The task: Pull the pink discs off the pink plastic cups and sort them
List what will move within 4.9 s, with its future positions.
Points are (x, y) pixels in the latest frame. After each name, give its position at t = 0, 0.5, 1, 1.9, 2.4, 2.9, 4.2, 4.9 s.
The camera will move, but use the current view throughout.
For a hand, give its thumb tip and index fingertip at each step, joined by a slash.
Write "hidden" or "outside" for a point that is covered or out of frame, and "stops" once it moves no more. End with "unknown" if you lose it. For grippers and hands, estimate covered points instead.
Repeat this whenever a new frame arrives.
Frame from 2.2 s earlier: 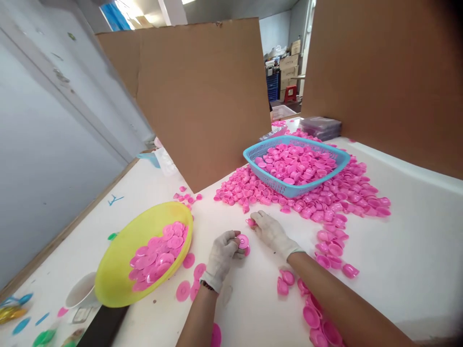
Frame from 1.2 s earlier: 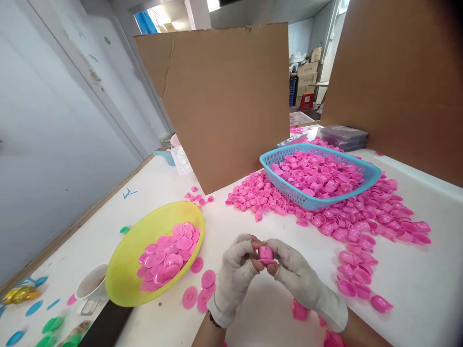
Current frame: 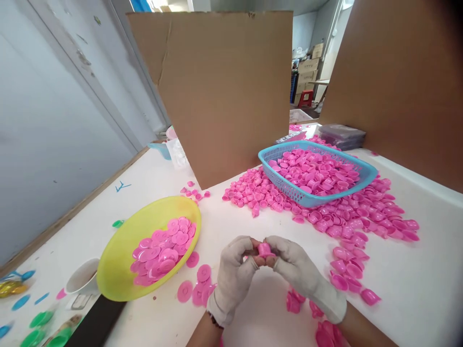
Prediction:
pink plastic disc: hidden hidden hidden (255, 246) (263, 239) (272, 233) (268, 257) (272, 272)
pink plastic cup: (253, 251) (255, 257) (256, 249) hidden hidden (291, 225) (268, 249) (270, 263)
left hand: (266, 254)/(264, 252) (252, 260)/(253, 257) (225, 261)/(227, 260) (258, 239)/(256, 245) unknown
right hand: (264, 257)/(271, 264) (295, 209)/(291, 194) (262, 252)/(255, 245) (294, 268)/(288, 261) unknown

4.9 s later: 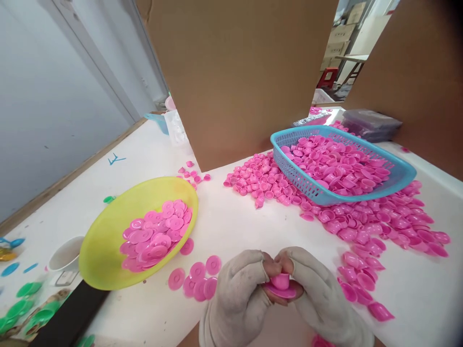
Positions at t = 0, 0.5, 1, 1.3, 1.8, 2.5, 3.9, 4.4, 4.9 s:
pink plastic disc: (280, 290) (272, 262) (275, 236) hidden hidden hidden hidden hidden hidden
pink plastic cup: (280, 280) (271, 253) (281, 235) hidden hidden hidden hidden hidden hidden
pink plastic disc: (213, 265) (213, 265) (234, 257) (247, 251) (265, 244) (266, 245) (279, 269) (291, 224) hidden
pink plastic cup: hidden hidden hidden hidden (302, 221) (272, 246) (276, 261) (294, 228) hidden
left hand: (284, 289)/(285, 274) (279, 270)/(272, 254) (254, 244)/(252, 225) (207, 262)/(213, 264) (260, 240)/(262, 234) (274, 257)/(276, 239) (274, 267)/(278, 260) (247, 234)/(247, 219) (205, 299)/(218, 293)
right hand: (291, 277)/(276, 270) (279, 265)/(277, 269) (281, 239)/(280, 240) (325, 211)/(320, 195) (306, 223)/(298, 221) (281, 249)/(276, 249) (286, 267)/(277, 263) (297, 234)/(295, 230) (246, 302)/(232, 305)

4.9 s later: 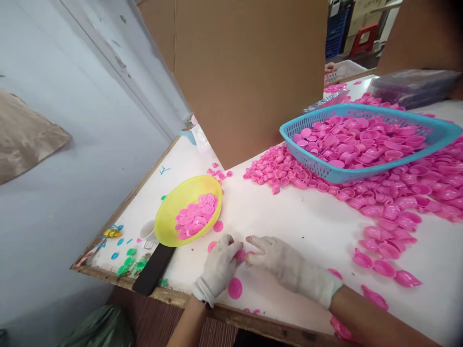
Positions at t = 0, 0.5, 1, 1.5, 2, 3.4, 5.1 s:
pink plastic disc: hidden (250, 208) (263, 209) (273, 217) (276, 226) (280, 218) hidden
pink plastic cup: (241, 255) (250, 250) (275, 206) (274, 206) (272, 211) (272, 207) hidden
left hand: (232, 257)/(242, 254) (249, 209)/(252, 207) (263, 207)/(260, 210) (273, 214)/(268, 217) (275, 223)/(277, 214) (273, 219)/(273, 215) (267, 211)/(269, 207)
right hand: (262, 258)/(251, 259) (263, 260)/(251, 262) (281, 212)/(278, 219) (282, 213)/(284, 226) (282, 226)/(274, 221) (282, 215)/(278, 215) (282, 209)/(282, 212)

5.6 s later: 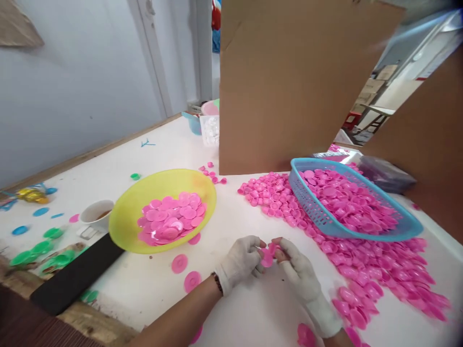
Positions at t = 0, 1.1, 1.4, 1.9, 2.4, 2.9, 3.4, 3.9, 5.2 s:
pink plastic disc: (266, 257) (271, 260) (275, 260) (291, 288) (287, 292) (295, 305) (277, 269) outside (252, 341)
pink plastic cup: (274, 249) (272, 252) (277, 253) (290, 278) (289, 284) (295, 294) (278, 261) outside hidden
left hand: (263, 254)/(265, 248) (273, 253)/(272, 251) (275, 259)/(273, 249) (289, 290)/(296, 265) (283, 290)/(297, 272) (290, 298)/(297, 273) (282, 271)/(278, 267) outside (249, 340)/(249, 326)
right hand: (277, 251)/(272, 245) (283, 259)/(272, 257) (279, 266)/(273, 256) (292, 289)/(283, 271) (290, 299)/(285, 277) (289, 301)/(284, 275) (282, 271)/(278, 270) outside/(306, 337) (256, 328)/(254, 324)

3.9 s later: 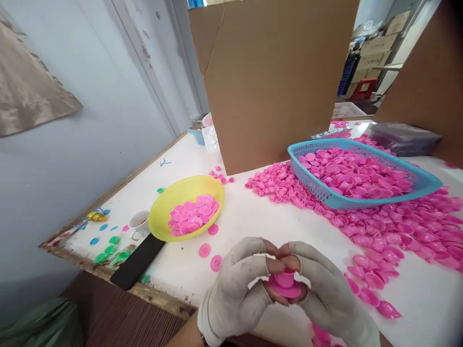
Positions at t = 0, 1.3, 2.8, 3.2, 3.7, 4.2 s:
pink plastic disc: (284, 288) (272, 302) hidden hidden hidden hidden
pink plastic disc: (231, 270) (231, 270) (250, 254) (282, 238) (280, 247) (275, 242)
pink plastic cup: (282, 254) (282, 254) (274, 254) (285, 237) (282, 242) (276, 235)
left hand: (287, 293)/(289, 271) (269, 301)/(268, 291) (249, 257)/(255, 259) (289, 243)/(287, 240) (281, 241)/(285, 243) (270, 223)/(274, 229)
right hand: (289, 284)/(281, 263) (274, 293)/(272, 290) (279, 254)/(277, 254) (292, 242)/(290, 244) (281, 243)/(286, 251) (284, 246)/(274, 238)

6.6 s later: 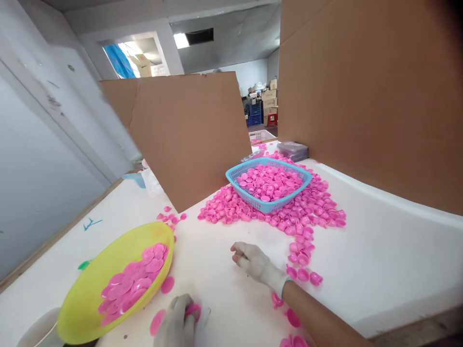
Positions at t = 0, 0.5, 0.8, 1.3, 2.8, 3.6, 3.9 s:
pink plastic disc: (192, 312) (229, 263) (224, 261) (225, 263) (226, 288) (224, 271) (226, 267)
pink plastic cup: hidden hidden hidden (234, 240) (225, 279) (223, 265) (228, 262)
left hand: (189, 311)/(193, 310) (228, 258)/(231, 256) (220, 255)/(223, 254) (221, 260)/(223, 255) (219, 283)/(216, 267) (221, 268)/(219, 265) (211, 295)/(212, 280)
right hand: (238, 258)/(232, 253) (249, 228)/(246, 215) (242, 233)/(244, 235) (238, 240)/(231, 231) (234, 293)/(226, 273) (225, 273)/(223, 274) (225, 262)/(233, 268)

